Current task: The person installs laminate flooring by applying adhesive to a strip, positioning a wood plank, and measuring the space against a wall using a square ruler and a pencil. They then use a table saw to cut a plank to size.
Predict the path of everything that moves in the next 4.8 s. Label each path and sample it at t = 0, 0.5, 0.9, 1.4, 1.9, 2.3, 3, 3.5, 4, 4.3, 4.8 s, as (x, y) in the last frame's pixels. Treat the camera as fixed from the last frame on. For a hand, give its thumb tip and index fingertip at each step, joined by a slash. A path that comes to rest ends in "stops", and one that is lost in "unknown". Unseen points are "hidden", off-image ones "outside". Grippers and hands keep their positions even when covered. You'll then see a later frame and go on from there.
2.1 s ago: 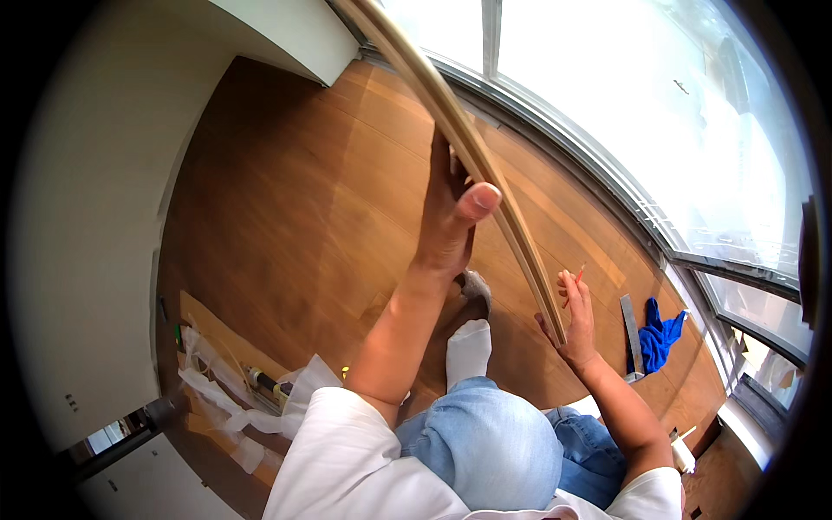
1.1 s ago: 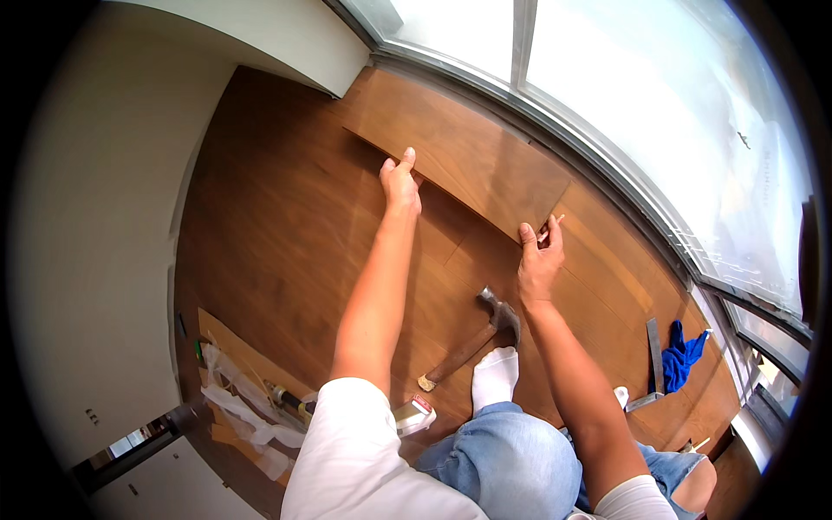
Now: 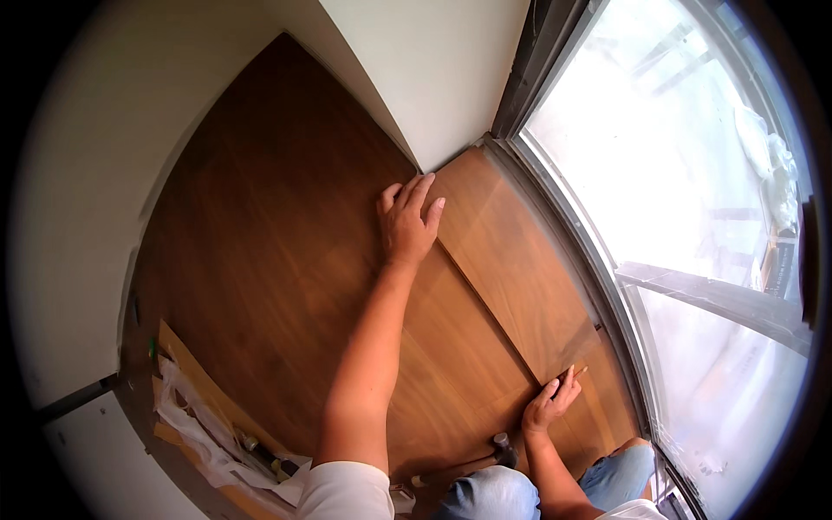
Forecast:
brown laminate floor plank: (514, 260) (504, 265) (513, 282) (485, 264) (483, 259) (482, 259) (485, 261) (485, 260) (485, 259) (486, 260) (495, 263)
red pencil: (575, 376) (569, 374) (565, 371) (601, 365) (592, 352) (590, 352) (590, 354) (590, 355) (588, 357) (590, 367) (571, 331)
left hand: (438, 199)/(430, 175) (421, 196)/(415, 175) (426, 186)/(420, 163) (422, 183)/(413, 159) stops
right hand: (557, 382)/(572, 366) (545, 381)/(563, 365) (541, 380)/(560, 365) (600, 361)/(597, 351) (591, 341)/(594, 342) (592, 339)/(592, 342) (593, 341)/(591, 343) (594, 343)/(591, 345) (594, 345)/(589, 347) (599, 356)/(589, 354) (568, 348)/(565, 339)

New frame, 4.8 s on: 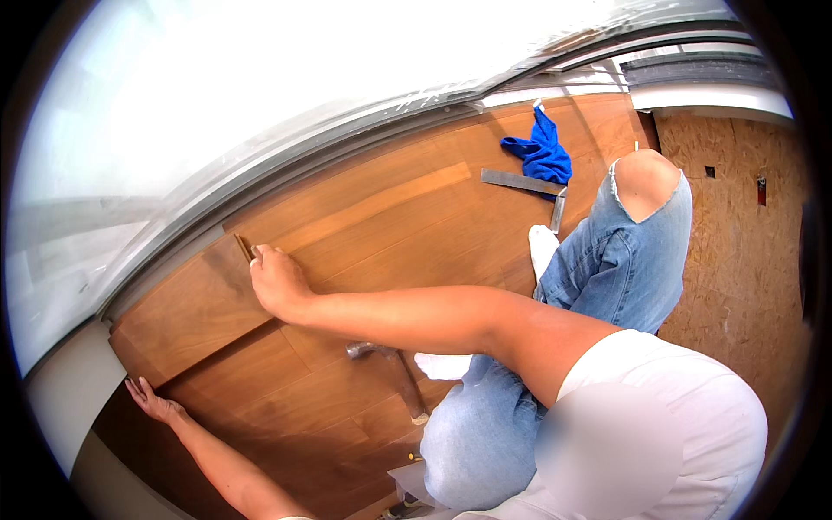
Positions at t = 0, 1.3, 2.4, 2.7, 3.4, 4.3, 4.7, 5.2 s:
brown laminate floor plank: (189, 312) (540, 242) (548, 251) (548, 265) (507, 276) (512, 281) stops
red pencil: (246, 248) (609, 218) (657, 226) (654, 227) (586, 244) (570, 274) (591, 214) (579, 232)
long thin wooden strip: (489, 199) (489, 199) (655, 227) (646, 213) (544, 248) (512, 267) (508, 269) (506, 278)
left hand: (139, 376)/(128, 375) (514, 276)/(504, 258) (494, 309)/(477, 293) (503, 332)/(476, 314) (454, 329)/(437, 314) (457, 325)/(457, 311) (464, 312)/(467, 304) (463, 321)/(469, 313)
right hand: (259, 257)/(264, 247) (606, 221)/(601, 224) (650, 224)/(641, 220) (645, 230)/(633, 224) (583, 243)/(578, 237) (564, 273)/(562, 258) (584, 217)/(582, 212) (577, 235)/(574, 232)

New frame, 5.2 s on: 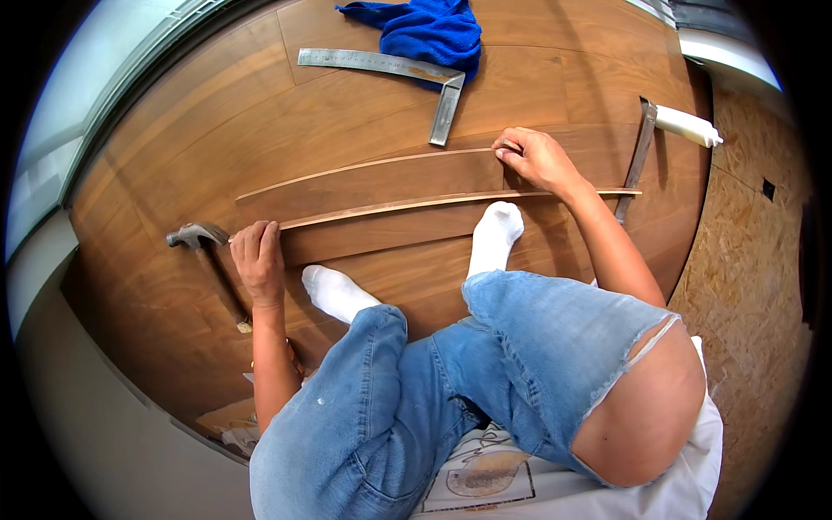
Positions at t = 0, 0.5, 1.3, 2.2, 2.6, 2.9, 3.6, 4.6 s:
red pencil: (507, 148) (531, 167) (520, 174) (526, 175) (523, 177) stops
long thin wooden strip: (442, 199) (439, 194) (433, 169) (397, 175) (395, 177) (396, 177) (395, 178) (427, 172)
left hand: (275, 230)/(274, 222) (267, 225)/(265, 216) (259, 224)/(258, 212) (285, 219)/(280, 202) (288, 221)/(282, 202) (311, 220)/(312, 199) (310, 220)/(314, 199) (298, 224)/(309, 198)
right hand: (501, 151)/(501, 146) (523, 168)/(524, 155) (517, 163)/(515, 151) stops

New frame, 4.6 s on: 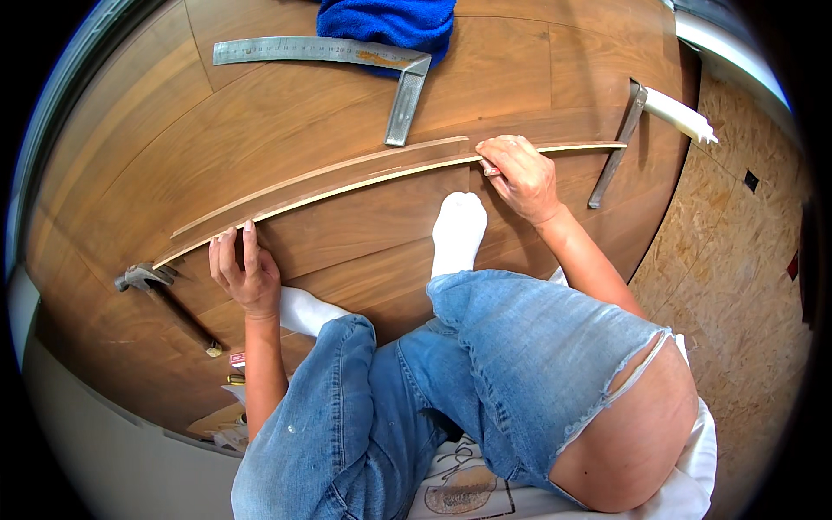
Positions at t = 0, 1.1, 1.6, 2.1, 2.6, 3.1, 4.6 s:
red pencil: (491, 170) (491, 170) (497, 170) (407, 120) (182, 235) (184, 231) (478, 118)
long thin wooden strip: (383, 177) (384, 178) (382, 176) (380, 160) (359, 152) (358, 154) (376, 161)
left hand: (245, 246)/(250, 221) (244, 247)/(251, 220) (252, 246)/(258, 219) (262, 236)/(262, 215) (269, 233)/(264, 216) (270, 234)/(265, 216) (252, 242)/(256, 217)
right hand: (491, 161)/(487, 151) (490, 160)/(486, 152) (492, 158)/(488, 145) (396, 112)/(384, 120) (200, 231)/(192, 226) (204, 231)/(197, 225) (494, 155)/(483, 138)

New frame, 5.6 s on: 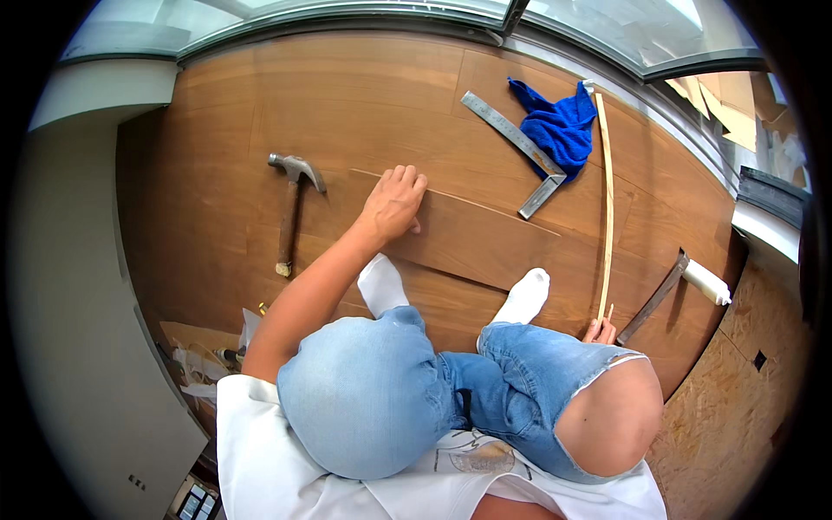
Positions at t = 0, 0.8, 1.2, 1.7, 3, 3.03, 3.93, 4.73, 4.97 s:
brown laminate floor plank: (455, 234) (396, 163) (96, 123) (743, 425) outside outside outside outside outside
red pencil: (608, 316) (668, 250) hidden hidden hidden hidden hidden hidden hidden
long thin wooden strip: (608, 221) (538, 222) (538, 222) (538, 222) hidden hidden hidden hidden hidden
left hand: (412, 226)/(418, 186) (309, 159)/(297, 116) (116, 39)/(124, 17) (751, 433)/(758, 398) outside outside outside outside outside
right hand: (596, 321)/(602, 318) (646, 261)/(654, 259) (608, 475)/(590, 474) outside outside outside outside outside outside/(205, 516)

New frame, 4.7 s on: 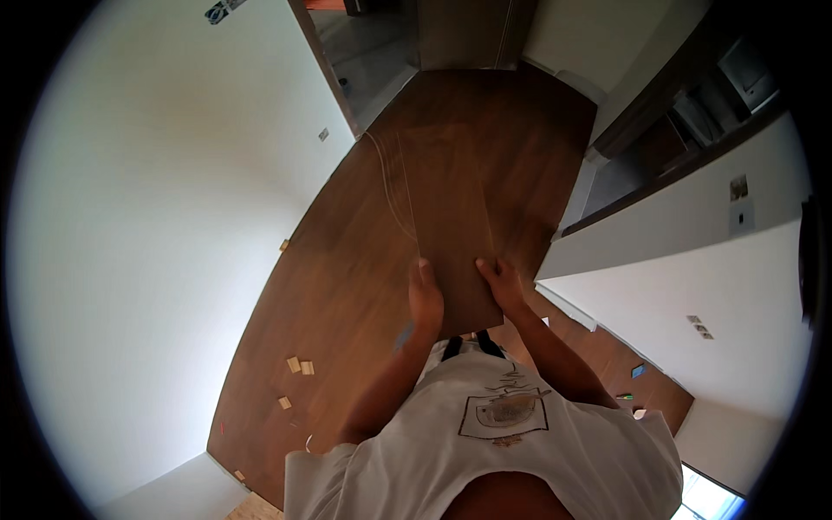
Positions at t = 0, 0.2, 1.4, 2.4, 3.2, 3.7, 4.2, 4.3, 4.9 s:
brown laminate floor plank: (451, 227) (476, 167) hidden (404, 20) (331, 25) (309, 33) (271, 55) (263, 64) (203, 122)
left hand: (420, 259)/(426, 260) (448, 176)/(447, 188) outside (324, 49)/(324, 57) (319, 68)/(321, 73) (310, 68)/(315, 72) (266, 74)/(270, 77) (257, 79)/(260, 82) (228, 132)/(232, 136)
right hand: (478, 260)/(485, 268) (498, 188)/(503, 195) (412, 4)/(418, 12) (404, 16)/(407, 25) (336, 16)/(345, 19) (310, 26)/(318, 27) (275, 49)/(279, 49) (266, 57)/(270, 56) (200, 117)/(209, 114)

